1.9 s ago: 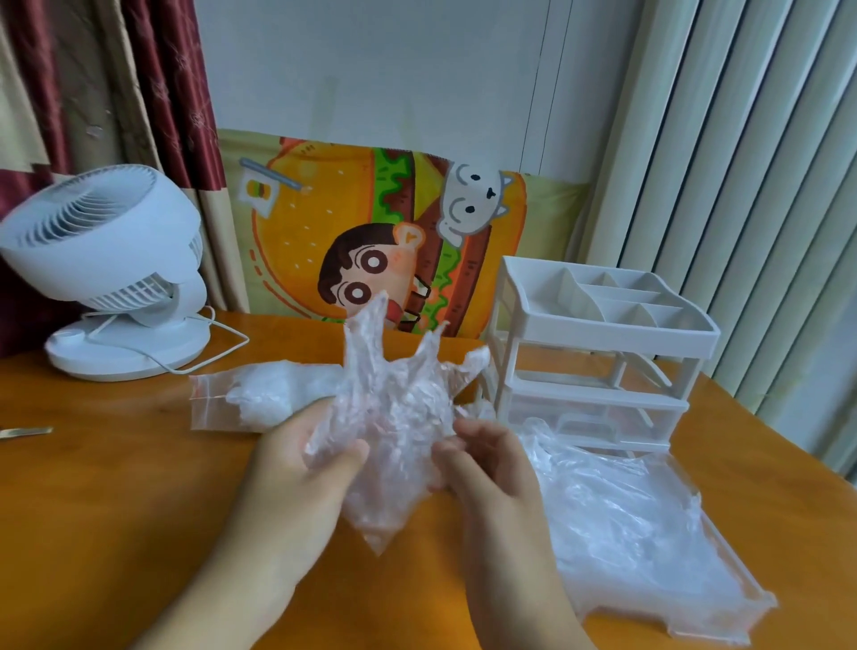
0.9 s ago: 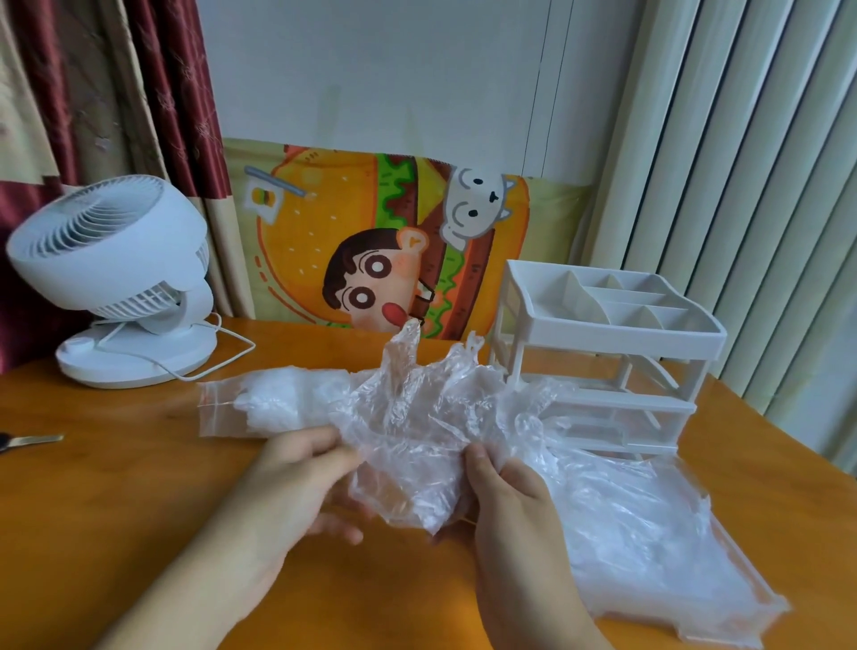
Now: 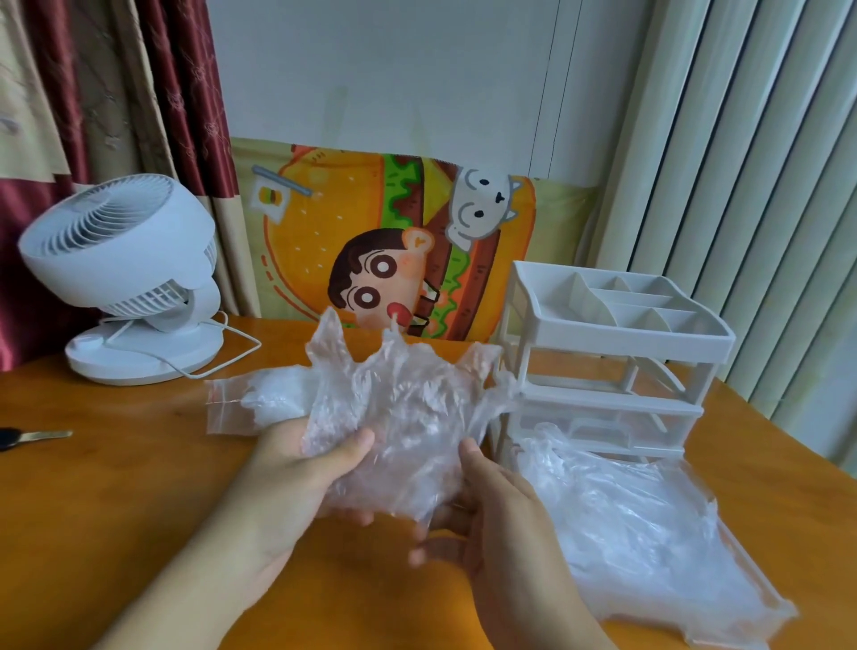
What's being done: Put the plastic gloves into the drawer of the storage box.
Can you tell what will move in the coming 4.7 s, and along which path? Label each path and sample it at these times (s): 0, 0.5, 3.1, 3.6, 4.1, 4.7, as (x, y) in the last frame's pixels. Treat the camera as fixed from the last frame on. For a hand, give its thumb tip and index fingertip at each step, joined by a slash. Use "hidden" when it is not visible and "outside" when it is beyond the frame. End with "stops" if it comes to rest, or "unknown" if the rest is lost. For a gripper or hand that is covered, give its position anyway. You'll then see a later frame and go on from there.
single clear plastic glove: (402, 422) (387, 399) hidden (612, 371) (638, 493) (653, 516)
left hand: (372, 436)/(376, 430) (351, 408)/(361, 402) unknown
right hand: (453, 440)/(417, 465) (403, 537)/(399, 509) (447, 405)/(412, 447) (697, 407)/(686, 411) (709, 514)/(701, 526) (714, 484)/(701, 449)

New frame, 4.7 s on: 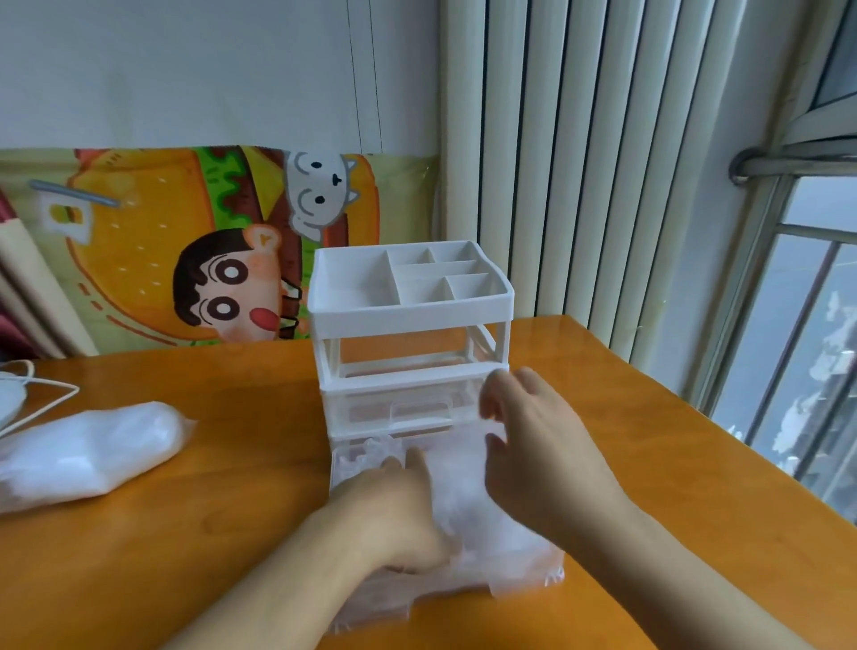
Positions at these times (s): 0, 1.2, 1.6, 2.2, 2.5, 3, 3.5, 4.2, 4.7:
single clear plastic glove: (453, 485) (420, 556) (433, 515) (435, 513) (445, 504) (424, 485) (437, 501) (433, 498) (436, 509)
left hand: (452, 541)/(423, 457) (401, 542)/(423, 475) (374, 546)/(371, 461) (403, 499)/(402, 455) (402, 521)/(396, 461) (424, 509)/(402, 464) (403, 501)/(395, 460) (421, 516)/(417, 518) (351, 501)/(396, 458)
right hand: (497, 441)/(477, 412) (450, 541)/(428, 506) (487, 538)/(408, 449) (486, 543)/(437, 453) (479, 518)/(462, 459) (465, 512)/(446, 468) (466, 511)/(459, 462) (499, 511)/(484, 515) (503, 529)/(454, 459)

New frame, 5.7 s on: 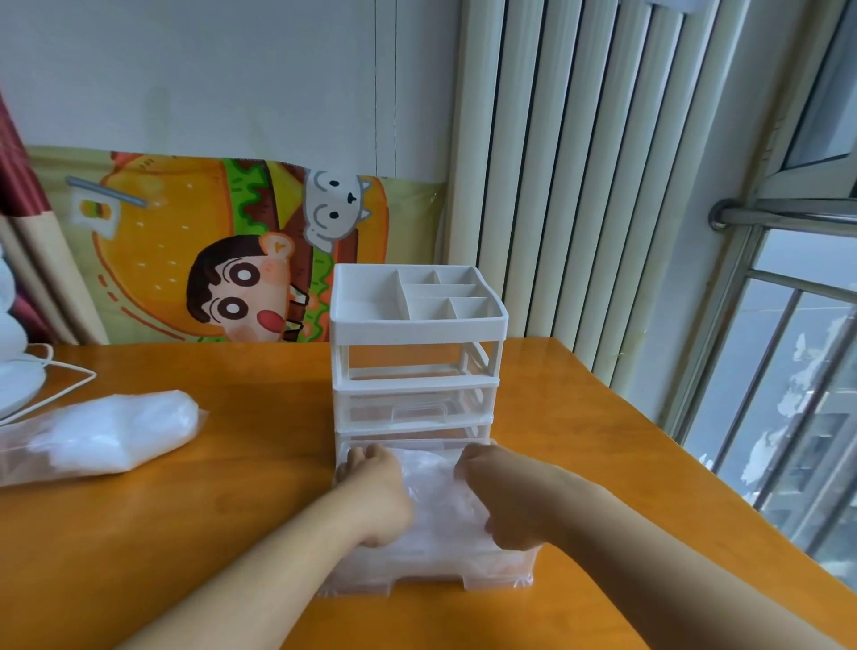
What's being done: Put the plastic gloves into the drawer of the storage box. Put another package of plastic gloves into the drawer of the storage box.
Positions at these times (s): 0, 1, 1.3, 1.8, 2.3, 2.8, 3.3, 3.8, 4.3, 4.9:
clear plastic drawer with gloves: (431, 525) (442, 426) (442, 412) (435, 396) (423, 388) (414, 410) (409, 417) (400, 419) (402, 422) (415, 421)
left hand: (382, 504)/(369, 446) (401, 474)/(361, 373) (399, 448)/(369, 369) (391, 428)/(354, 364) (377, 398)/(341, 353) (343, 445)/(304, 362) (391, 434)/(392, 410) (374, 424)/(363, 380) (392, 426)/(395, 431) (415, 383)/(421, 390)
right hand: (501, 524)/(462, 483) (512, 467)/(509, 396) (505, 446)/(500, 384) (500, 431)/(500, 367) (481, 412)/(492, 366) (499, 422)/(529, 355) (433, 422)/(413, 388) (415, 395)/(412, 396) (412, 404)/(415, 402) (450, 402)/(453, 423)

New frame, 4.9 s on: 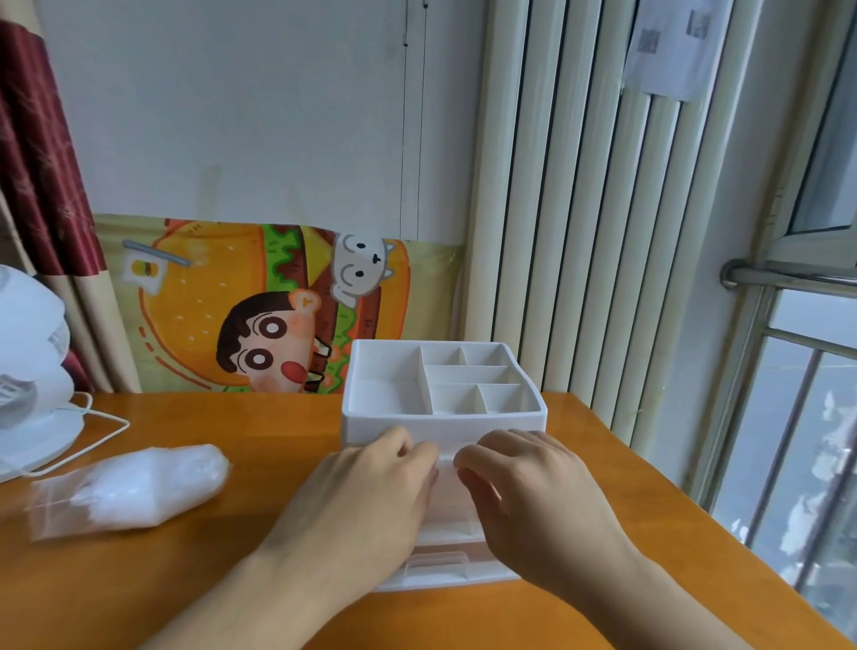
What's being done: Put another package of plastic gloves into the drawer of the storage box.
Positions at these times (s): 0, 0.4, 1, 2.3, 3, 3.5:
clear plastic drawer with gloves: (445, 489) (447, 480) (442, 484) (443, 477) (441, 476) (441, 460)
left hand: (446, 454)/(451, 459) (455, 440)/(436, 488) (435, 465)/(450, 454) (366, 516)/(432, 463) (371, 470)/(363, 425) (381, 453)/(359, 432)
right hand: (478, 470)/(480, 491) (451, 466)/(473, 498) (436, 471)/(421, 472) (506, 472)/(473, 451) (517, 467)/(543, 426) (517, 467)/(537, 474)

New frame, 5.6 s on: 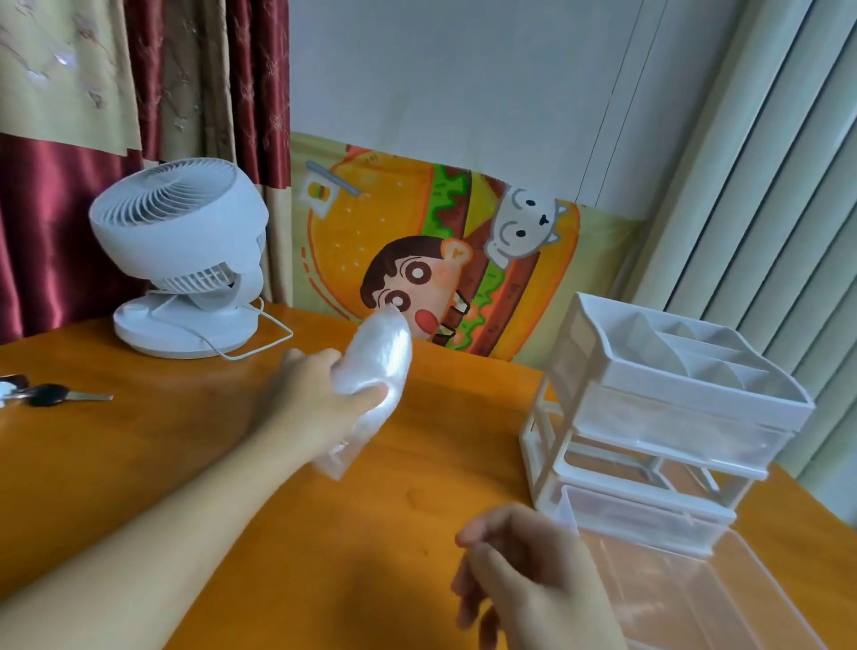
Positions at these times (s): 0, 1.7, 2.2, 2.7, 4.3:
clear zip bag of gloves: (368, 382) hidden (406, 431) (318, 453) (346, 425)
bundle of plastic gloves: hidden hidden (439, 491) (464, 497) (487, 458)

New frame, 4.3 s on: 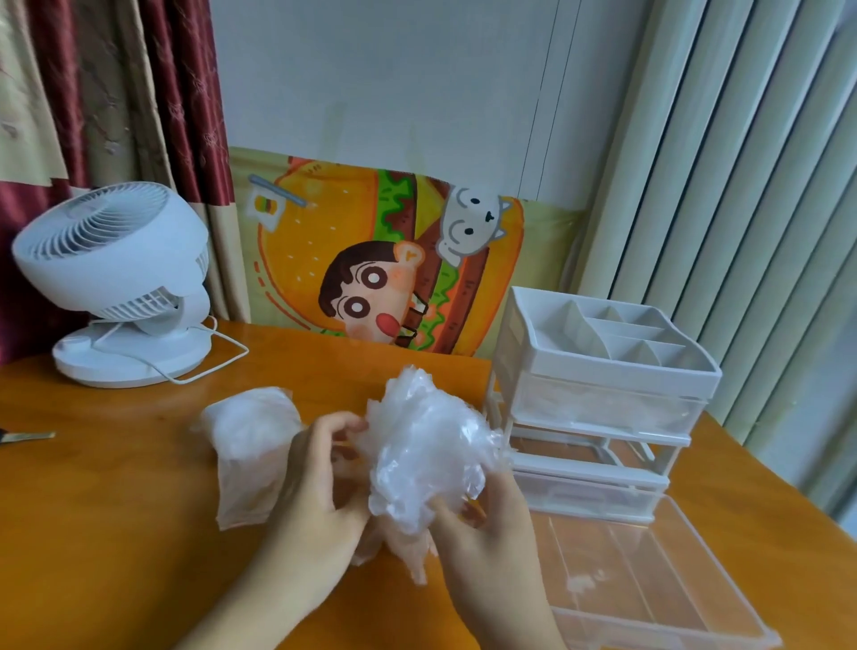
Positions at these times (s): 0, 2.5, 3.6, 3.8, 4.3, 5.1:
bundle of plastic gloves: (422, 456) (403, 457) (396, 464) (394, 464) (373, 456) (322, 476)
loose clear plastic glove: hidden (530, 465) (458, 459) (485, 460) (510, 423) (428, 413)
left hand: (386, 489)/(373, 423) (405, 498)/(374, 397) (344, 430)/(354, 427) (330, 422)/(337, 427) (349, 440)/(345, 442) (453, 504)/(458, 492)
right hand: (418, 495)/(433, 439) (572, 468)/(572, 435) (480, 469)/(464, 493) (516, 470)/(492, 479) (552, 467)/(535, 477) (418, 507)/(419, 493)

